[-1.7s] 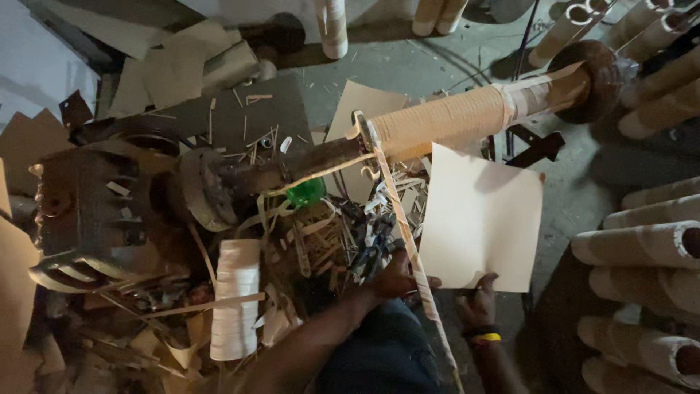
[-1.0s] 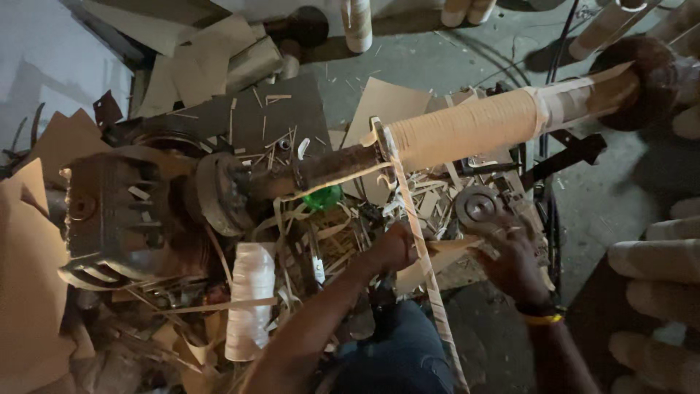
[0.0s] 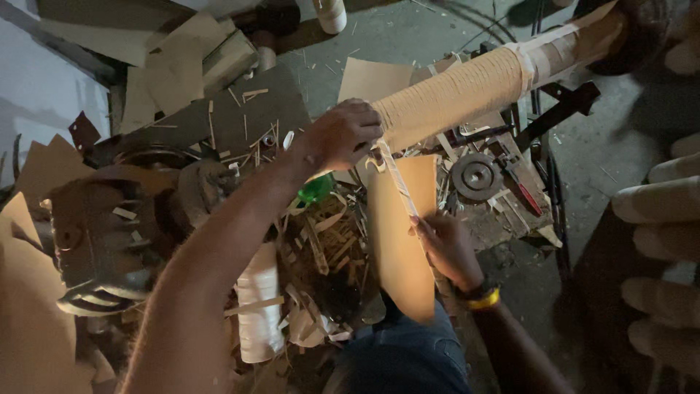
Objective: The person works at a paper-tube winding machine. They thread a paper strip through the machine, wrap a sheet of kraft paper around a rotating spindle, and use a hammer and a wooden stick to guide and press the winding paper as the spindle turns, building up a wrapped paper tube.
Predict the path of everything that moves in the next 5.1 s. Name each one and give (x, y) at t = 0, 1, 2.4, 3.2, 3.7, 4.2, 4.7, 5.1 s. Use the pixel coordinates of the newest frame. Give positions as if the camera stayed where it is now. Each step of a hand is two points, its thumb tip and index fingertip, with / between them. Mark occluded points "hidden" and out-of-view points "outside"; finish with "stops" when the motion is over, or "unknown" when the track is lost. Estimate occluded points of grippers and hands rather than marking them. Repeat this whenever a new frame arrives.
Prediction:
kraft paper sheet: (400, 235) (398, 238) (400, 253) (424, 214) (489, 192) (478, 205) (444, 176) (435, 153)
long narrow paper strip: (407, 202) (406, 201) (401, 207) (405, 218) (411, 229) (409, 222) stops
left hand: (371, 146)/(371, 138) (371, 153)/(377, 143) (360, 159)/(375, 140) (360, 152)/(368, 132) (353, 156)/(367, 138) (343, 197)/(360, 196) (422, 195)/(426, 190) (399, 191)/(412, 185)
right hand: (416, 222)/(417, 235) (414, 221)/(413, 234) (409, 224)/(419, 238) (441, 211)/(450, 208) (507, 205)/(520, 173) (525, 215)/(509, 191) (471, 147)/(473, 135) (427, 123)/(443, 113)

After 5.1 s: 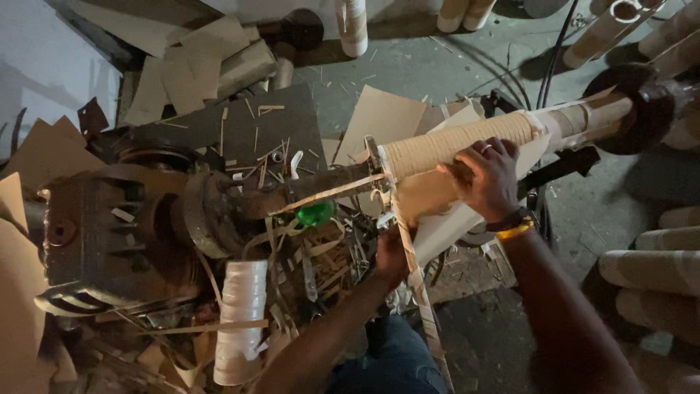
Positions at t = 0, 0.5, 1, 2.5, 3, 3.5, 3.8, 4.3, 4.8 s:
kraft paper sheet: (443, 197) (437, 188) (494, 176) (476, 159) (475, 165) (480, 168) (448, 175) (429, 105) (446, 103)
long narrow paper strip: (416, 274) (416, 274) (416, 274) (404, 225) (406, 223) (408, 251) (402, 254) (395, 248) (404, 261)
left hand: (401, 226)/(415, 222) (409, 228)/(415, 223) (405, 227)/(410, 217) (406, 225)/(415, 237) (408, 226)/(415, 238) (396, 196)/(395, 184) (402, 179)/(402, 177) (398, 183)/(396, 177) (395, 100)/(388, 93)
right hand: (441, 169)/(459, 163) (435, 162)/(448, 155) (415, 166)/(428, 146) (398, 177)/(399, 134) (396, 166)/(396, 132) (405, 156)/(406, 119) (472, 167)/(499, 155) (429, 184)/(427, 174) (438, 186)/(427, 170)

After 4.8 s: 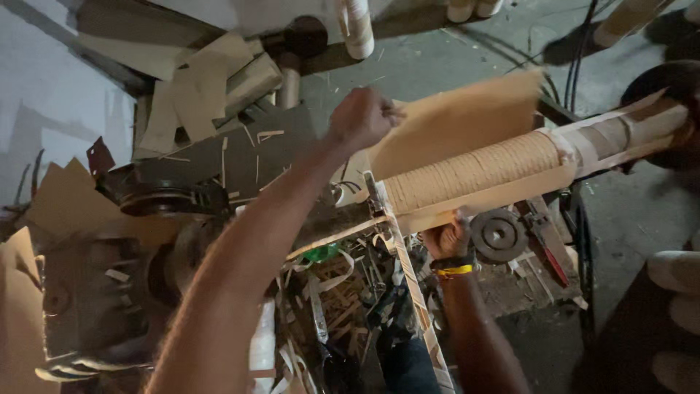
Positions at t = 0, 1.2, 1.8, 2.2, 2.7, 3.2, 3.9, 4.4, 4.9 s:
kraft paper sheet: (459, 120) (465, 178) (493, 173) (498, 175) (505, 180) (495, 190) (498, 185) (486, 188) (491, 182)
long narrow paper strip: (413, 290) (413, 290) (413, 290) (413, 290) (424, 302) (415, 286) (412, 282) (403, 260) (398, 235)
metal spindle with wound paper tube: (443, 181) (443, 181) (443, 181) (443, 181) (443, 181) (443, 181) (443, 181) (458, 188) (468, 182)
left hand: (401, 122)/(392, 114) (408, 227)/(408, 216) (491, 178)/(486, 118) (480, 203)/(490, 155) (480, 199)/(492, 154) (476, 196)/(482, 156) (476, 190)/(483, 149) (465, 179)/(459, 146) (435, 162)/(408, 169)
right hand: (457, 213)/(443, 194) (474, 200)/(493, 175) (482, 203)/(505, 186) (489, 201)/(509, 186) (450, 326)/(444, 304) (421, 326)/(418, 336) (420, 321)/(417, 327) (412, 299)/(409, 303) (403, 275)/(405, 285)

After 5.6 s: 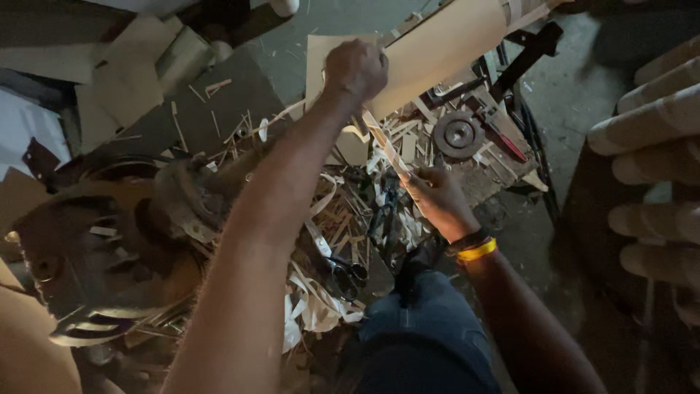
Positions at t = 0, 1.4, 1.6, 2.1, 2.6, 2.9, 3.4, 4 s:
long narrow paper strip: (387, 149) (381, 130) (378, 130) (363, 106) (355, 96) (355, 90) (357, 91) (348, 94)
metal spindle with wound paper tube: (416, 66) (407, 65) (403, 68) (396, 64) (409, 61) (406, 61) stops
left hand: (380, 54)/(366, 71) (364, 49)/(357, 60) (362, 52)/(362, 65) (322, 66)/(335, 82) (351, 76)/(352, 70) (345, 72)/(349, 69) (336, 68)/(344, 72) (343, 71)/(347, 73)
right hand: (404, 176)/(404, 191) (402, 165)/(406, 176) (398, 160)/(402, 173) (372, 121)/(382, 138) (357, 94)/(376, 111) (353, 92)/(379, 106) (358, 96)/(370, 108) (352, 87)/(376, 100)

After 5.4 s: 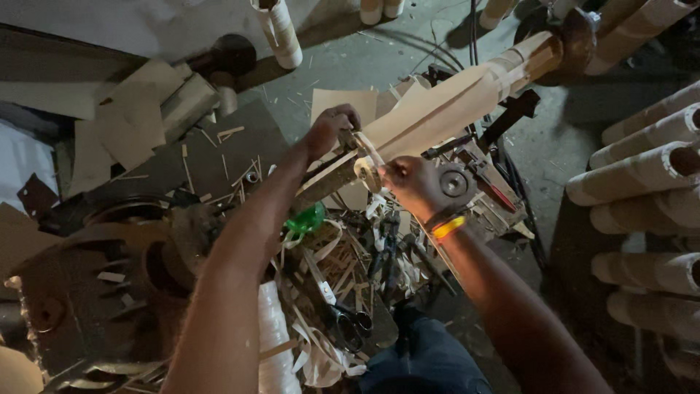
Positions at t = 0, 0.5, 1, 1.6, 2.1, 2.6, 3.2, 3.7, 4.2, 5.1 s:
long narrow paper strip: (373, 155) (375, 155) (376, 154) (423, 219) stops
hammer: hidden hidden hidden hidden hidden hidden (421, 116) (400, 133) (428, 136) (420, 144)
metal spindle with wound paper tube: (413, 127) (416, 126) (414, 125) (408, 141) (406, 125) (408, 128) stops
left hand: (348, 122)/(356, 126) (348, 122)/(355, 126) (358, 126)/(365, 125) (354, 132)/(362, 129) (303, 194)/(288, 178) (305, 195)/(292, 182) (308, 194)/(293, 182) (307, 194)/(294, 183) (306, 193)/(292, 184) (295, 200)/(280, 189)
right hand: (379, 169)/(385, 181) (381, 168)/(384, 182) (384, 173)/(393, 182) (455, 202)/(439, 220) (535, 197)/(546, 202) (473, 267)/(470, 270) (446, 149)/(434, 116) (428, 158)/(414, 128) (445, 157)/(434, 143) (439, 169)/(427, 152)

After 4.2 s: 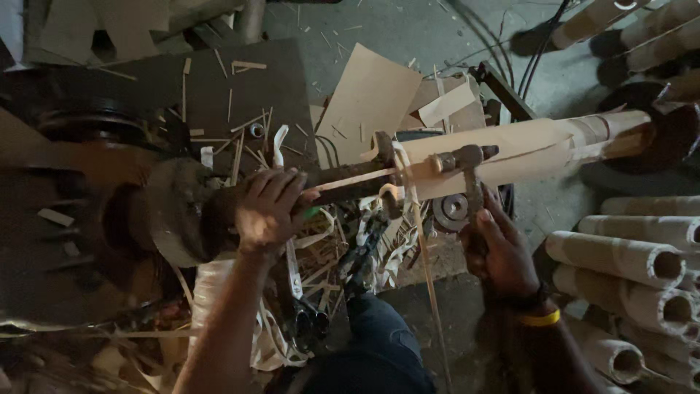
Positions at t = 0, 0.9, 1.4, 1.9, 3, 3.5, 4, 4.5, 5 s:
long narrow paper strip: (427, 263) (427, 263) (418, 261) (421, 265) (418, 259) (421, 249) (417, 232) (417, 248) (415, 216)
hammer: (471, 181) (458, 184) (457, 188) (462, 188) (465, 192) (453, 191) (454, 187) stops
left hand: (315, 193)/(303, 176) (299, 191)/(287, 175) (431, 320)/(435, 333) (433, 319)/(433, 344) (424, 314)/(436, 328) (419, 264)/(423, 285) (399, 239)/(415, 251) (404, 267)/(411, 294) (405, 218)/(417, 235)
right hand: (480, 216)/(473, 189) (466, 222)/(460, 194) (463, 216)/(450, 204) (468, 216)/(457, 196) (467, 222)/(458, 191) (460, 215)/(448, 193) (460, 206)/(445, 187) (457, 216)/(444, 189) (464, 211)/(454, 188)

